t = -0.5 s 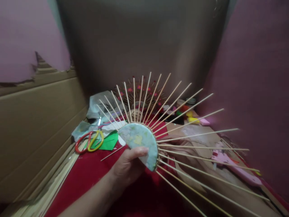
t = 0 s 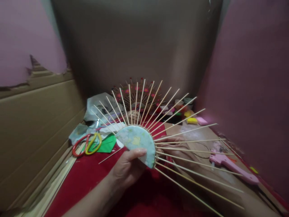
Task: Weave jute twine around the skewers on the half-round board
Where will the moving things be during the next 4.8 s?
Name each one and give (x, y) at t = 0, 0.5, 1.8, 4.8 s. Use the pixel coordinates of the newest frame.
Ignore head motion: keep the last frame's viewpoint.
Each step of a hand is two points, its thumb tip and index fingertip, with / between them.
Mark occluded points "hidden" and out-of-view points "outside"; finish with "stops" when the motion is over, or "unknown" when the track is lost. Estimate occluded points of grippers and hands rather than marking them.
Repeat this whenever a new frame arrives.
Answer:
half-round board with skewers: (139, 142) (134, 139) (129, 135) (141, 148)
left hand: (147, 151)/(149, 138) (140, 147)/(141, 134) (135, 142)/(136, 133) (148, 162)/(154, 150)

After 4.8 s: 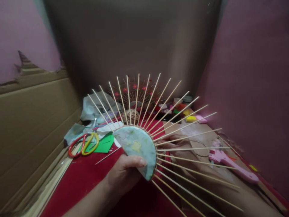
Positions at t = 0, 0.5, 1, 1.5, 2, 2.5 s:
jute twine strand: hidden (168, 135) (179, 128) (185, 124) (188, 123) (189, 122)
left hand: (145, 163)/(152, 149) (145, 158)/(147, 145) (144, 156)/(145, 145) (143, 156)/(145, 140) (142, 153)/(144, 139) (142, 154)/(144, 140)

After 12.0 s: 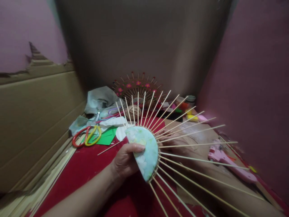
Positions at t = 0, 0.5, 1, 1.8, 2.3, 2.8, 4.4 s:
half-round board with skewers: (145, 149) (143, 147) (143, 156) (143, 157) (144, 158) (145, 158) (139, 153)
jute twine strand: hidden hidden (164, 133) (173, 126) (176, 127) hidden (159, 131)
left hand: (143, 149)/(151, 141) (144, 149)/(152, 140) (142, 157)/(154, 149) (142, 156)/(153, 150) (142, 156)/(153, 150) (144, 157)/(155, 152) (137, 154)/(148, 142)

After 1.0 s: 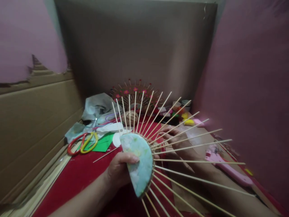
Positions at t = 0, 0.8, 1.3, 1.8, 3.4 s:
jute twine strand: (160, 137) (168, 130) (171, 131) hidden (155, 136)
left hand: (137, 161)/(150, 153) (137, 161)/(149, 155) (138, 161)/(149, 154) (140, 162)/(150, 156) (132, 158)/(143, 146)
right hand: (162, 129)/(161, 129) (173, 120)/(177, 126) (181, 117)/(183, 122) unknown

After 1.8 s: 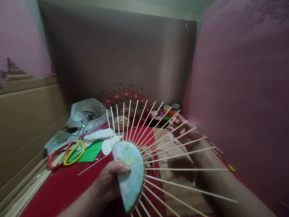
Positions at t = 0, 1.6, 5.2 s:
half-round board with skewers: (130, 172) (123, 167) (128, 168)
left hand: (129, 170)/(140, 163) (120, 168)/(131, 154) (127, 164)/(138, 157)

